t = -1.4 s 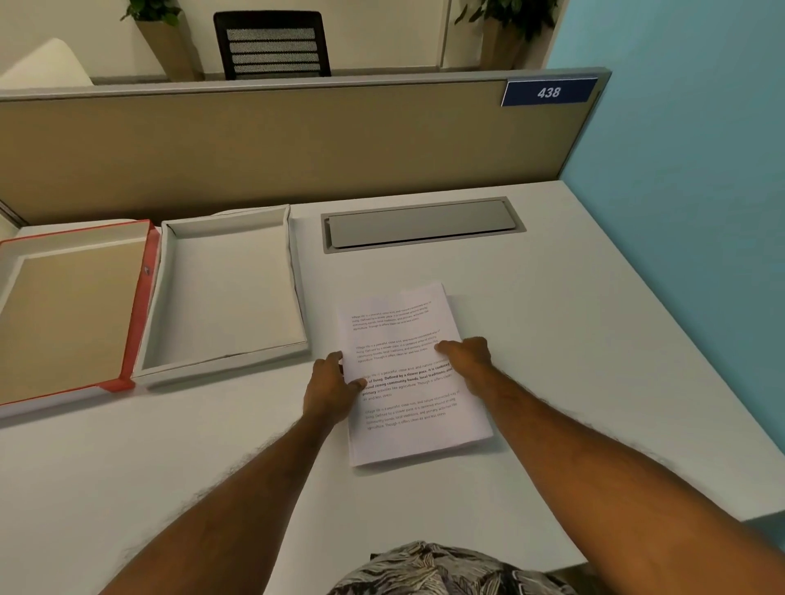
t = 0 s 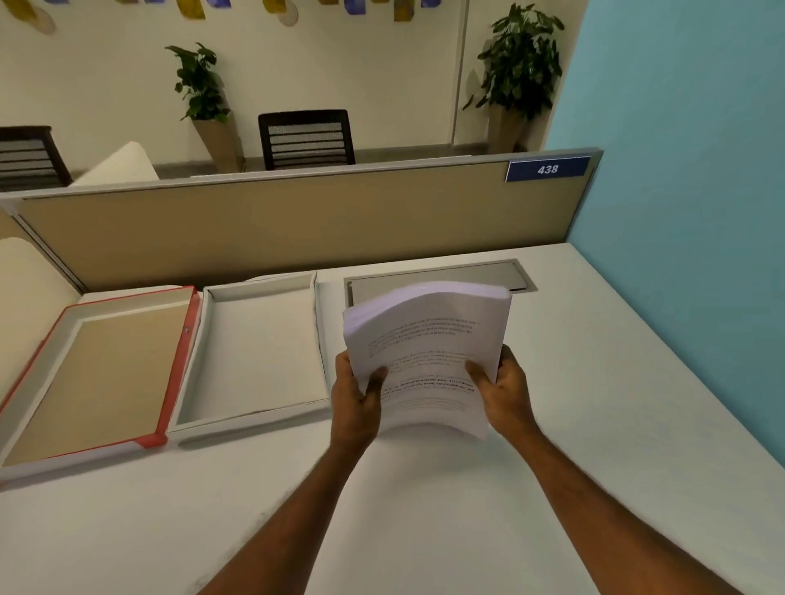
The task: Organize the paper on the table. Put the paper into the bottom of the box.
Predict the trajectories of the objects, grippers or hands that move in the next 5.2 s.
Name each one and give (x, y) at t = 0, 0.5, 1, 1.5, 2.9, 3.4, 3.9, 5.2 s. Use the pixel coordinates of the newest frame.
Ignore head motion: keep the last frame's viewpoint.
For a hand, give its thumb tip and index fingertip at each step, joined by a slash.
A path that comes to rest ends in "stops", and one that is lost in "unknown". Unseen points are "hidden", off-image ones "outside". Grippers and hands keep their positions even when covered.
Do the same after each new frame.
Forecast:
stack of printed white paper: (426, 359) (442, 368) (449, 356) (446, 344) (400, 396) (261, 355) (160, 319) (174, 305)
left hand: (386, 367)/(366, 349) (361, 299)/(378, 320) (381, 342)/(370, 327) (381, 369)/(366, 352) (364, 398)/(356, 402) (279, 362)/(269, 368) (216, 353)/(212, 361) (225, 356)/(214, 360)
right hand: (467, 359)/(478, 344) (497, 293)/(488, 311) (475, 344)/(485, 330) (473, 361)/(485, 343) (451, 386)/(456, 391) (365, 340)/(373, 345) (300, 331)/(310, 336) (274, 347)/(303, 332)

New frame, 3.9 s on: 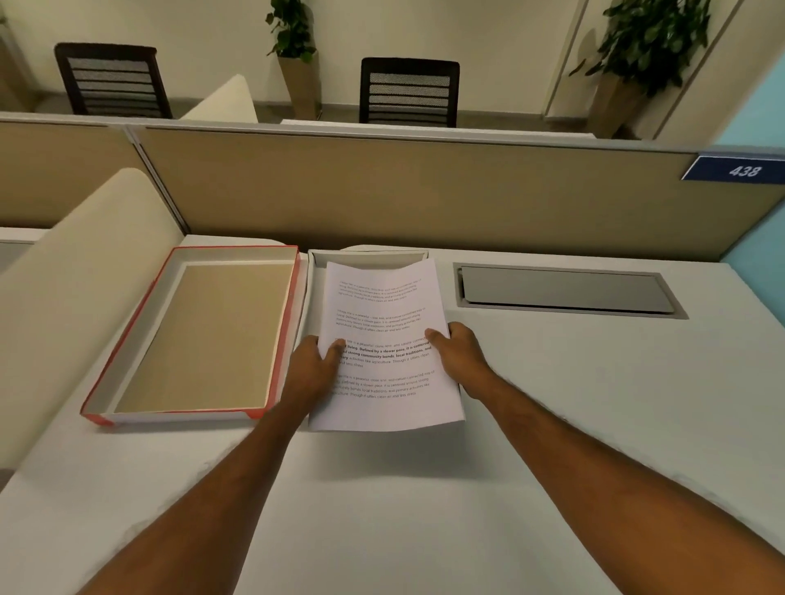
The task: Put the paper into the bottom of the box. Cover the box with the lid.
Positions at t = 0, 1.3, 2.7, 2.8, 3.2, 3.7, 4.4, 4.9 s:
stack of printed white paper: (384, 342) (352, 306) (258, 358) stops
red-edged box lid: (206, 330) (206, 330) (206, 330) (206, 330) (208, 331) (185, 320) (231, 285) (270, 281)
left hand: (340, 338)/(329, 342) (334, 335)/(319, 335) (225, 378)/(195, 356) (213, 384)/(182, 362) (198, 404)/(117, 413) (207, 382)/(169, 381) (221, 388)/(182, 372) (195, 359)/(225, 365)
right hand: (430, 329)/(434, 333) (386, 334)/(414, 321) (256, 398)/(271, 354) (247, 406)/(255, 370) (245, 404)/(250, 408) (216, 406)/(227, 397) (139, 246)/(178, 235) (253, 224)/(264, 220)

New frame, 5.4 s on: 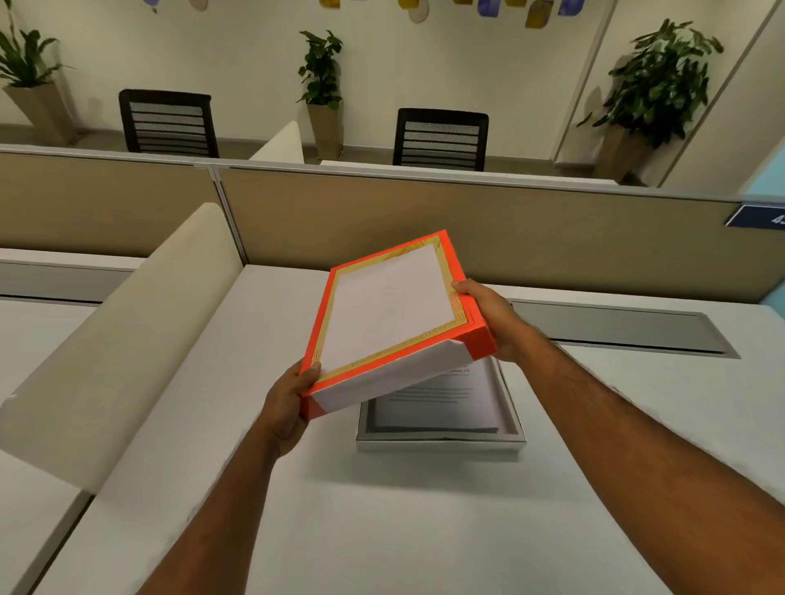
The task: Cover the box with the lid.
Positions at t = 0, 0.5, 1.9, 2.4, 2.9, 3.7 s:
red-edged box lid: (389, 317) (419, 312) (435, 356) (433, 358) (434, 362) (432, 355)
left hand: (317, 363)/(328, 358) (337, 311)/(353, 314) (382, 412)/(363, 387) (400, 359)/(381, 339) (410, 354)/(391, 335) (434, 400)/(412, 360)
right hand: (455, 287)/(444, 292) (490, 290)/(475, 299) (496, 381)/(498, 363) (477, 334)/(493, 309) (469, 334)/(483, 317) (458, 395)/(469, 363)

